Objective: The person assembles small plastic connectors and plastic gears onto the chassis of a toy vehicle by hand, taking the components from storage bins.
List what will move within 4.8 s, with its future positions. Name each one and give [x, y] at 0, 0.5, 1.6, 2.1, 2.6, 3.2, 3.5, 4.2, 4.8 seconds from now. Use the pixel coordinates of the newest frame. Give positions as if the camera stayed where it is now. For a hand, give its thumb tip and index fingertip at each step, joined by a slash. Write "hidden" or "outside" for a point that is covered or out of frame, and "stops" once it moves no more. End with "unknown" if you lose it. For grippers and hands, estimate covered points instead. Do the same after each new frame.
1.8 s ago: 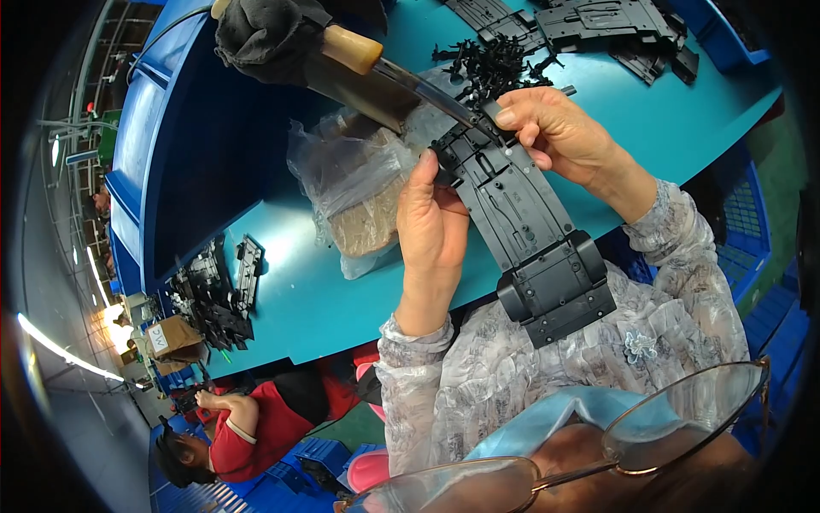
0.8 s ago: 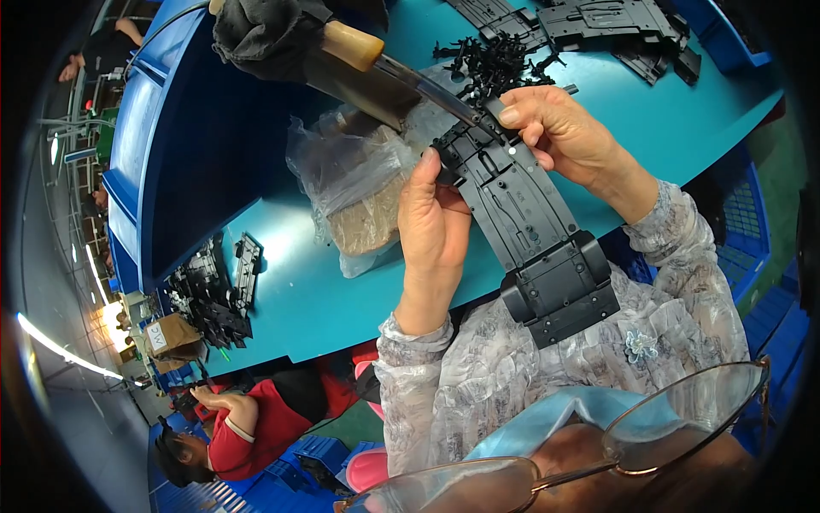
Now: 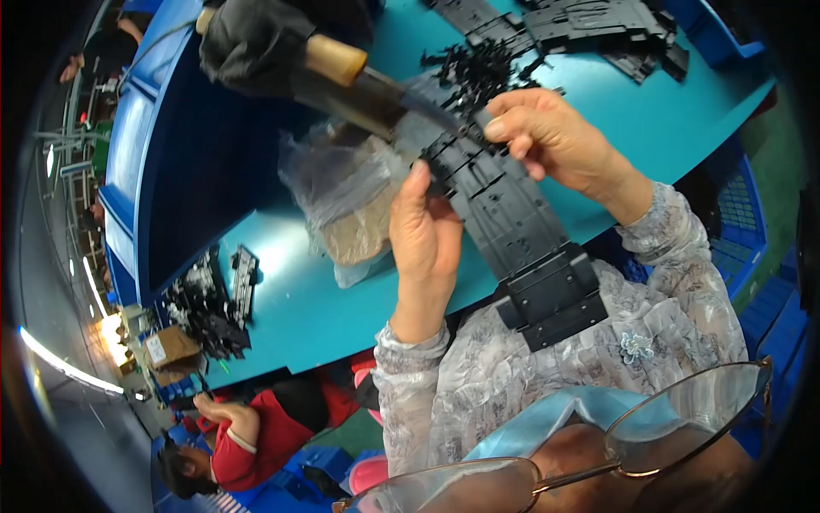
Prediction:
black plastic toy car chassis: [515, 231] [509, 223] [558, 224] [559, 221] [562, 222] [565, 224] [566, 225] [550, 202] [547, 199]
left hand: [422, 171]/[429, 153] [420, 174]/[433, 158] [467, 166]/[501, 167] [464, 170]/[500, 165] [467, 173]/[502, 168] [468, 178]/[500, 169] [470, 183]/[497, 174] [453, 150]/[476, 140] [434, 137]/[470, 127]
right hand: [496, 121]/[496, 135] [491, 132]/[488, 135] [559, 128]/[548, 128] [562, 128]/[544, 126] [564, 129]/[544, 134] [566, 127]/[556, 137] [566, 128]/[552, 135] [535, 99]/[541, 118] [531, 88]/[541, 111]

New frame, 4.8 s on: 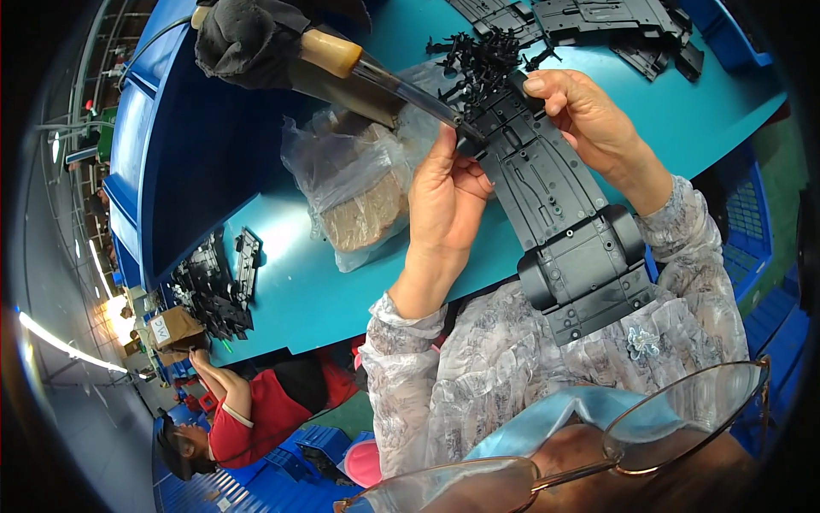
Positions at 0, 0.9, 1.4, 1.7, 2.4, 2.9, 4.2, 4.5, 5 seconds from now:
black plastic toy car chassis: [548, 195] [549, 194] [549, 197] [549, 198] [549, 200] [540, 194] [372, 334] [249, 288] [244, 277]
left hand: [434, 128]/[472, 118] [435, 123]/[465, 123] [434, 127]/[461, 128] [433, 126]/[463, 124] [437, 131]/[465, 122] [436, 134]/[467, 126] [329, 258]/[335, 253] [245, 311]/[247, 298] [258, 284]/[262, 273]
right hand: [536, 80]/[546, 104] [535, 80]/[551, 104] [536, 80]/[552, 105] [536, 77]/[552, 105] [537, 79]/[551, 105] [529, 89]/[542, 107] [523, 147]/[503, 158] [526, 140]/[510, 155] [632, 68]/[624, 78]

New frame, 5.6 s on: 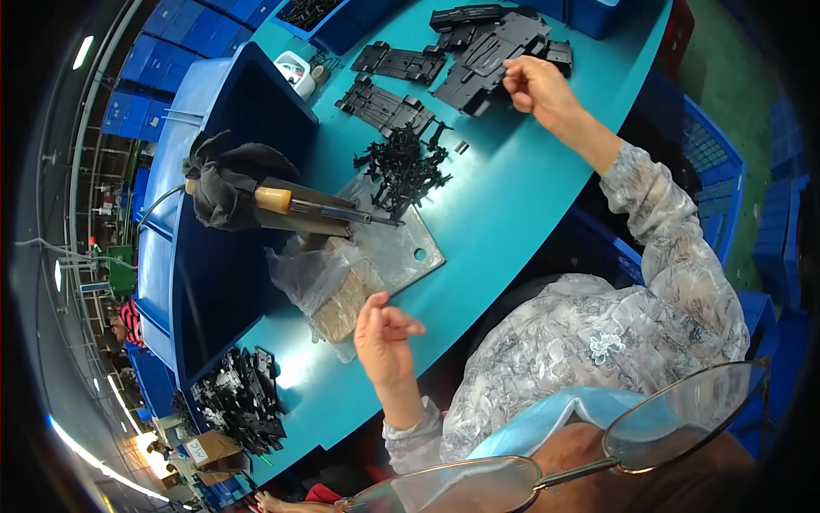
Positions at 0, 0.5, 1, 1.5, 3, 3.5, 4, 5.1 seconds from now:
black plastic toy car chassis: [492, 62] [491, 166] [483, 237] [485, 275] [487, 292] [489, 294] stops
small black plastic connector: hidden hidden hidden [436, 136] [450, 234] [452, 236] [453, 234] [455, 241]
left hand: [372, 313]/[385, 296] [495, 258]/[480, 227] [427, 263]/[439, 246] [435, 264]/[438, 252] [464, 260]/[450, 225] [467, 262]/[453, 226] stops
right hand: [512, 66]/[511, 76] [516, 183]/[528, 203] [516, 266]/[500, 250] [462, 137]/[447, 120] [473, 229]/[457, 222] [474, 229]/[462, 230] [478, 226]/[465, 228] [470, 248]/[458, 233]

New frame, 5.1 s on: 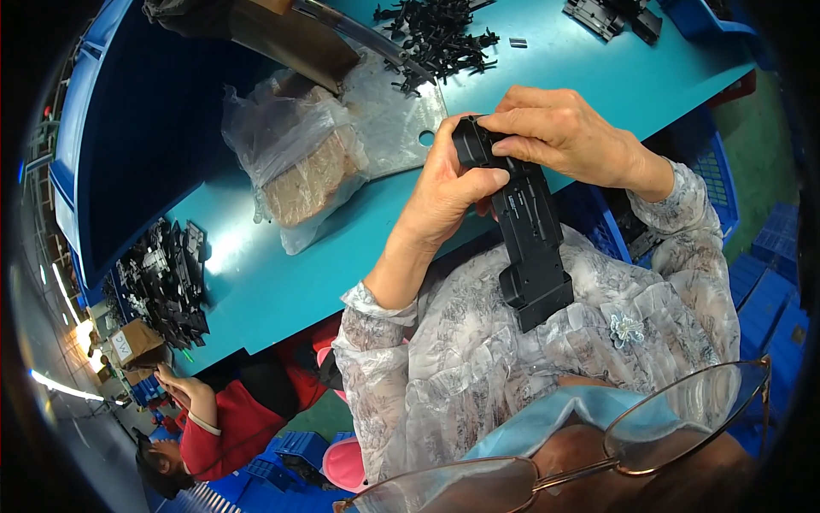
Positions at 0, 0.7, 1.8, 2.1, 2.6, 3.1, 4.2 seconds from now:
left hand: [505, 171]/[489, 126] [494, 170]/[481, 135] [489, 174]/[486, 147] [489, 173]/[487, 143] [502, 176]/[492, 130] [507, 178]/[500, 133] [507, 176]/[500, 137]
right hand: [509, 152]/[498, 128] [498, 159]/[500, 145] [499, 162]/[506, 152] [505, 159]/[506, 146] [505, 141]/[490, 124] [505, 135]/[504, 127] [503, 139]/[511, 130]

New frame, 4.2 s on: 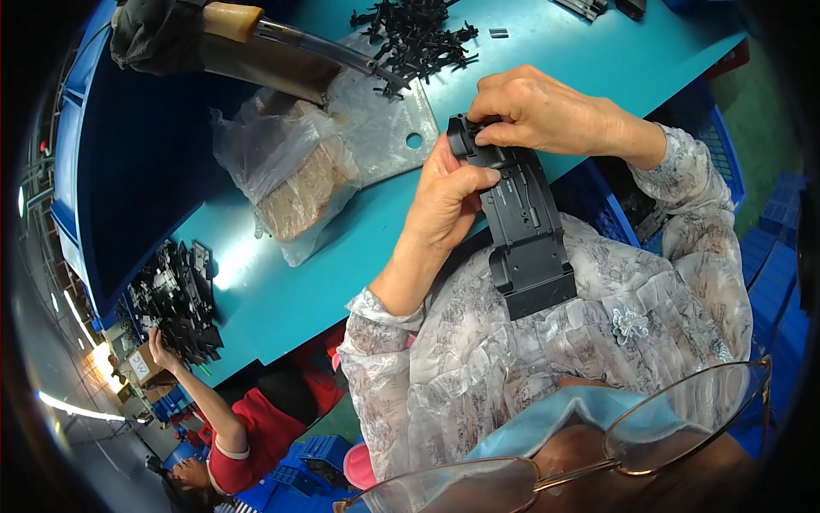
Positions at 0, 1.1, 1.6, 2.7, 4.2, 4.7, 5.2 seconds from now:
black plastic toy car chassis: [519, 209] [496, 205] [496, 211] [476, 129] [490, 186] [488, 190] [487, 198]
small black plastic connector: [480, 131] [479, 129] [478, 135] hidden [431, 129] [433, 131] hidden
left hand: [498, 172]/[489, 132] [469, 147]/[472, 130] [470, 149]/[473, 132] [453, 134]/[446, 105] [408, 155]/[425, 141] [411, 150]/[425, 141] [433, 146]/[434, 136]
right hand: [490, 135]/[498, 124] [517, 141]/[503, 126] [514, 148]/[503, 134] [493, 152]/[480, 120] [466, 104]/[472, 116] [468, 107]/[473, 116] [467, 140]/[454, 135]

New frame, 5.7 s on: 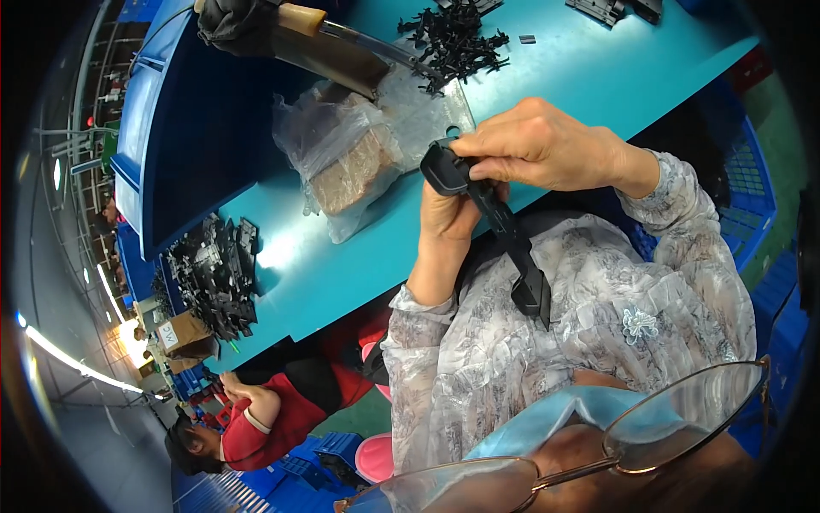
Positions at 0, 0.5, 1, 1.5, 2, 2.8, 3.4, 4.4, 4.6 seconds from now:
black plastic toy car chassis: [500, 224] [491, 228] [502, 214] [514, 183] [513, 173] stops
small black plastic connector: hidden hidden hidden [464, 133] [454, 113] [444, 105] stops
left hand: [459, 154]/[480, 149] [452, 157]/[476, 148] [468, 158]/[473, 142] [459, 146]/[460, 137] [438, 139]/[443, 133] [425, 132]/[438, 125] stops
right hand: [482, 175]/[465, 155] [474, 179]/[484, 166] [485, 174]/[462, 147] [486, 116]/[481, 117] [488, 89]/[486, 97] unknown

